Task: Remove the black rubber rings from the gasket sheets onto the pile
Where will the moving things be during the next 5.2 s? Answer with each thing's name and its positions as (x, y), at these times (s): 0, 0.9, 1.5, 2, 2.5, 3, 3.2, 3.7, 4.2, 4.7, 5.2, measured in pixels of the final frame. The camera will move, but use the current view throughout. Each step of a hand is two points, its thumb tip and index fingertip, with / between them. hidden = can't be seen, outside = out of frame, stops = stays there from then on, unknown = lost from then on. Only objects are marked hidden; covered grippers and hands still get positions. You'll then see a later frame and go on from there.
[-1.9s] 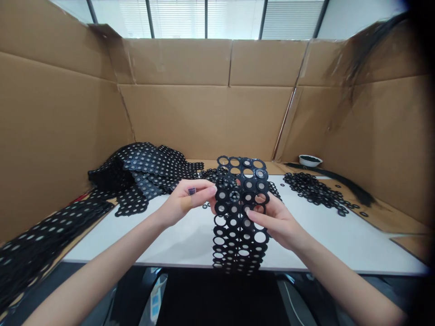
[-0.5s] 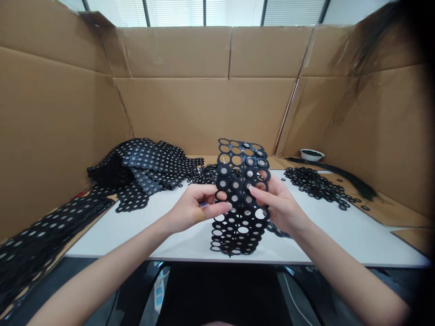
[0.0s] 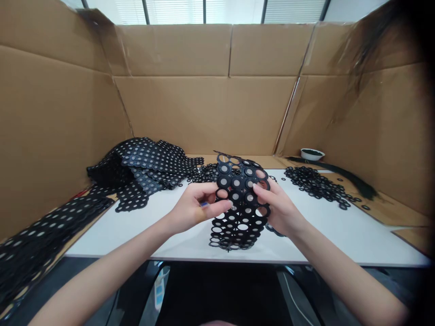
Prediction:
black rubber gasket sheet: (241, 197) (235, 206) (235, 211) (239, 207) (235, 209) (227, 214) (232, 212) (233, 206) (227, 199) (216, 190) (222, 217)
blue-handled craft knife: (204, 205) (185, 186) (180, 204) (189, 236) (195, 237) (163, 198) (184, 220) (193, 251) (192, 256) (198, 244) (186, 195)
left hand: (232, 204)/(221, 205) (204, 175)/(214, 187) (210, 202)/(211, 206) (230, 235)/(213, 220) (230, 230)/(207, 223) (185, 187)/(198, 203) (217, 215)/(212, 218) (234, 240)/(216, 227) (232, 243)/(209, 233) (232, 222)/(211, 226) (207, 183)/(210, 206)
right hand: (251, 184)/(247, 178) (233, 202)/(230, 203) (231, 208)/(233, 214) (227, 212)/(247, 219) (224, 217)/(240, 224) (223, 215)/(246, 219) (222, 216)/(243, 220) (222, 214)/(241, 221) (221, 218)/(234, 221) (220, 224)/(226, 227) (227, 222)/(231, 226)

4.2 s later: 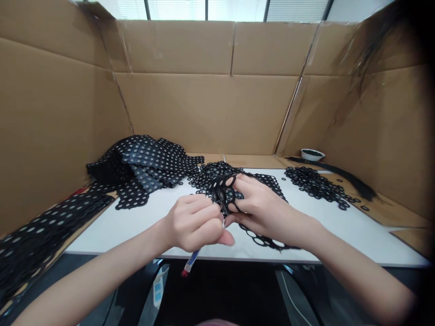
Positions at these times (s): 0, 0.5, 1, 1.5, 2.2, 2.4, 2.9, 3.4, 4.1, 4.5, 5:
black rubber gasket sheet: (230, 197) (219, 188) (224, 216) (228, 216) (237, 220) (239, 215) (244, 206) (244, 206) (244, 201) (241, 197) (243, 212)
blue-handled craft knife: (195, 254) (201, 242) (188, 194) (175, 186) (160, 207) (161, 212) (167, 221) (185, 265) (206, 259) (200, 243) (186, 217)
left hand: (236, 242)/(211, 232) (235, 221)/(214, 225) (210, 182)/(213, 205) (176, 164)/(201, 193) (155, 189)/(194, 214) (159, 201)/(196, 218) (207, 221)/(199, 218) (238, 246)/(215, 239) (233, 218)/(218, 230) (232, 217)/(217, 220) (218, 213)/(215, 216)
right hand: (224, 217)/(236, 220) (222, 223)/(228, 225) (229, 221)/(233, 225) (235, 219)/(244, 225) (241, 230)/(244, 224) (241, 225)/(244, 221) (243, 212)/(250, 212) (242, 210)/(252, 211) (237, 203)/(249, 210) (234, 202)/(244, 207) (231, 204)/(245, 208)

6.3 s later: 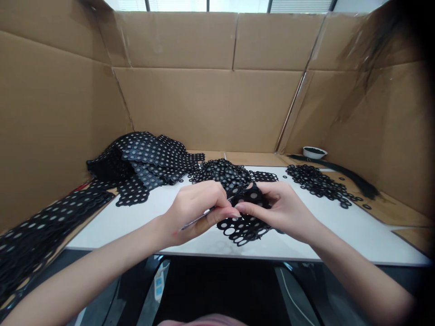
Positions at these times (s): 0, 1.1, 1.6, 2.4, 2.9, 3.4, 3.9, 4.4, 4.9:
black rubber gasket sheet: (245, 206) (246, 209) (240, 206) (233, 208) (234, 209) (239, 181) (254, 169) (250, 170) (239, 179)
blue-handled craft knife: (198, 219) (201, 234) (195, 236) (184, 192) (184, 189) (182, 173) (189, 175) (190, 181) (199, 213)
left hand: (236, 217)/(226, 216) (234, 205)/(219, 208) (232, 206)/(217, 209) (217, 185)/(207, 193) (218, 181)/(208, 191) (205, 161)/(197, 172) (211, 167)/(201, 176) (214, 173)/(205, 181) (239, 207)/(230, 207)
right hand: (236, 210)/(243, 210) (234, 200)/(240, 203) (238, 204)/(239, 208) (242, 204)/(242, 210) (245, 205)/(243, 211) (252, 180)/(249, 181) (261, 174)/(257, 176) (258, 175)/(257, 181) (243, 184)/(240, 187)

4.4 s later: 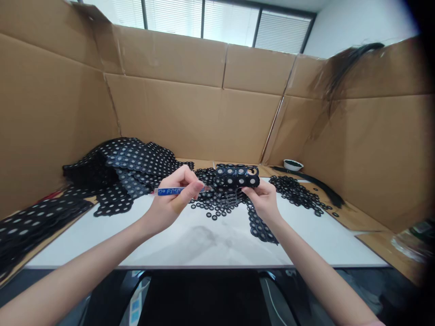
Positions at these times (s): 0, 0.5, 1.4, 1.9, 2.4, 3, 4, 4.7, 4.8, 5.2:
black rubber gasket sheet: (235, 181) (225, 189) (219, 192) (217, 191) (220, 204) (221, 201) (223, 194) (231, 203) (230, 200) (233, 202)
blue-handled craft knife: (178, 191) (185, 222) (194, 244) (200, 232) (174, 186) (170, 199) (169, 198) (174, 201) (174, 203) (178, 213)
left hand: (201, 183)/(192, 191) (223, 216)/(214, 216) (224, 215)/(209, 221) (220, 201)/(207, 211) (197, 176)/(190, 187) (194, 190)/(188, 199) (194, 189)/(186, 196) (197, 194)/(191, 199) (199, 196)/(193, 201) (205, 203)/(198, 209)
right hand: (242, 186)/(241, 191) (228, 195)/(225, 197) (218, 200)/(216, 206) (218, 195)/(217, 205) (220, 195)/(217, 203) (228, 212)/(225, 194) (232, 203)/(230, 190) (235, 196)/(235, 189) (236, 195)/(238, 189) (224, 216)/(236, 193)

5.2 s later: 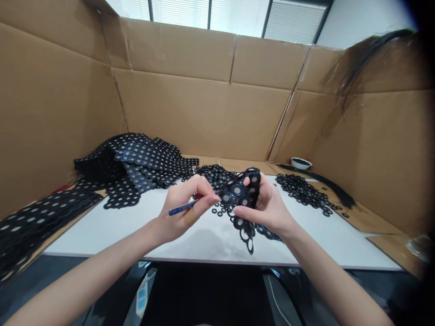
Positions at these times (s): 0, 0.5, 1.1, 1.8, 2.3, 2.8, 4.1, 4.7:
blue-handled craft knife: (188, 206) (184, 262) (194, 257) (201, 257) (212, 245) (196, 233) (218, 226) (196, 217)
left hand: (215, 197)/(207, 204) (236, 243)/(223, 234) (237, 230)/(225, 225) (234, 223)/(224, 224) (237, 211)/(221, 221) (233, 212)/(221, 214) (234, 203)/(223, 209) (220, 204)/(211, 212)
right hand: (233, 212)/(246, 189) (234, 205)/(250, 188) (236, 203)/(247, 186) (235, 201)/(250, 186) (233, 200)/(247, 187) (235, 199)/(248, 186) (230, 203)/(233, 191) (227, 206)/(237, 190)

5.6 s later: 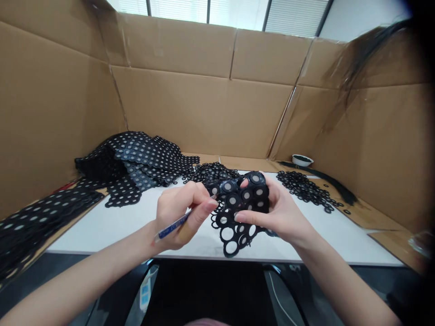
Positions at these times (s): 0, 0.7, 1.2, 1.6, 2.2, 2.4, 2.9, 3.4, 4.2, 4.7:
black rubber gasket sheet: (238, 205) (237, 205) (234, 205) (232, 205) (229, 202) (231, 201) (231, 207) (228, 208) (225, 205) (227, 208)
blue-handled craft knife: (179, 223) (176, 219) (174, 207) (174, 200) (173, 194) (173, 189) (174, 190) (173, 194) (166, 193) (167, 190)
left hand: (212, 204)/(207, 212) (210, 201)/(204, 208) (204, 192)/(198, 200) (201, 187)/(195, 194) (200, 183)/(195, 191) (202, 178)/(195, 187) (201, 175)/(193, 188) (198, 178)/(193, 190) (191, 179)/(183, 193) (193, 177)/(185, 191)
right hand: (236, 222)/(244, 189) (235, 220)/(239, 192) (236, 225)/(236, 192) (237, 231)/(234, 195) (240, 220)/(239, 206) (242, 215)/(239, 203) (240, 225)/(234, 204) (231, 228)/(225, 208) (233, 212)/(230, 211) (229, 224)/(228, 213)

